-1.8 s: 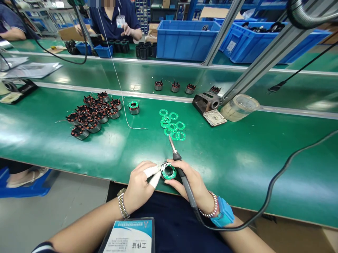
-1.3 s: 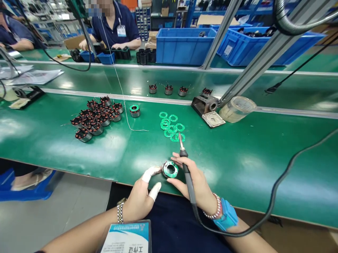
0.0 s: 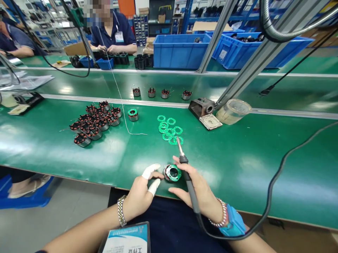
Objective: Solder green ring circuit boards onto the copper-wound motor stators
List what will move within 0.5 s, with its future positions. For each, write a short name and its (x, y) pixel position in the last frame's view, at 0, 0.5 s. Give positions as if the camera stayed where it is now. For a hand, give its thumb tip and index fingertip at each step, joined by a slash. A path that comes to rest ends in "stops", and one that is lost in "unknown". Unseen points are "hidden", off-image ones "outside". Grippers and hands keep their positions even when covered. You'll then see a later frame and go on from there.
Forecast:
left hand: (157, 177)/(162, 166) (160, 170)/(163, 169)

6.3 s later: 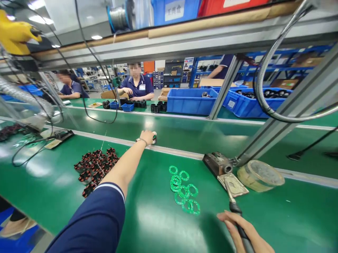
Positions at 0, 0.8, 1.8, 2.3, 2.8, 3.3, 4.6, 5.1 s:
soldering iron: (239, 223) (203, 217) outside outside outside outside outside outside
stator with green ring board: (154, 139) (131, 156) stops
copper-wound motor stator: hidden (137, 179) (155, 229) outside outside outside stops
green ring circuit board: (194, 207) (193, 207) outside outside stops
left hand: (155, 139)/(154, 136) (138, 182)/(138, 179) (154, 242)/(165, 205) outside/(166, 245) outside outside/(177, 250) stops
right hand: (225, 219)/(220, 212) (192, 212)/(191, 198) outside outside outside outside outside outside

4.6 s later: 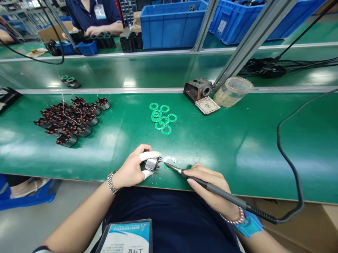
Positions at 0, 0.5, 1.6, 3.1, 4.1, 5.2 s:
soldering iron: (202, 183) (201, 183) (262, 119) (180, 164) (177, 168) (189, 184)
copper-wound motor stator: (152, 164) (152, 164) (153, 164) (160, 166) (160, 165) (164, 165)
left hand: (151, 168)/(160, 155) (151, 168)/(160, 156) (149, 167)/(160, 156) (167, 172)/(166, 154) (162, 170)/(165, 154) (167, 171)/(164, 154)
right hand: (190, 177)/(184, 176) (190, 179)/(183, 176) (247, 108)/(247, 101) (162, 176)/(163, 155) (163, 168)/(160, 156) (179, 176)/(174, 170)

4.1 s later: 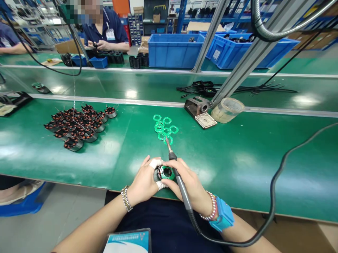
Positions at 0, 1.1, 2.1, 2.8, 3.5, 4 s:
soldering iron: (178, 177) (190, 193) (180, 178) (178, 167) (175, 172) (203, 191)
left hand: (163, 179)/(167, 163) (168, 180)/(166, 164) (154, 174)/(152, 172) (166, 168)/(161, 170) (165, 166)/(160, 171) (163, 166)/(159, 168)
right hand: (165, 177)/(163, 164) (180, 186)/(176, 179) (166, 181)/(167, 165) (166, 164)/(162, 155) (168, 167)/(163, 156) (191, 184)/(185, 174)

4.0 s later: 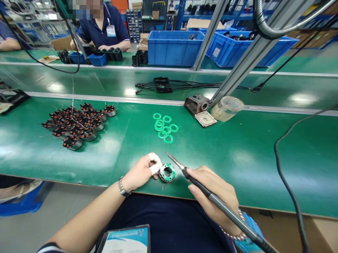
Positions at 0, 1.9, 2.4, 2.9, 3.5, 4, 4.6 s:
soldering iron: (203, 188) hidden hidden (160, 164) (171, 172) (198, 184) (197, 184)
copper-wound motor stator: (167, 174) hidden hidden (157, 173) (158, 174) (162, 173) (162, 172)
green ring circuit board: (167, 172) hidden hidden (158, 172) (160, 172) (162, 171) (162, 171)

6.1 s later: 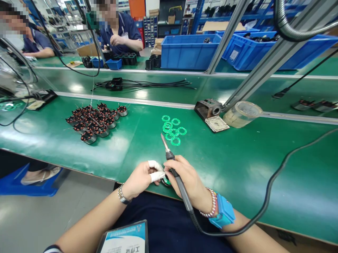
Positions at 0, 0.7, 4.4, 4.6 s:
soldering iron: (177, 178) (201, 194) (183, 177) (186, 178)
left hand: (169, 173)/(163, 175) (164, 172)/(159, 176) (160, 173)/(166, 177) (162, 175)/(165, 177)
right hand: (168, 170)/(163, 168) (191, 191)/(183, 182) (173, 180)/(169, 169) (174, 183)/(169, 169)

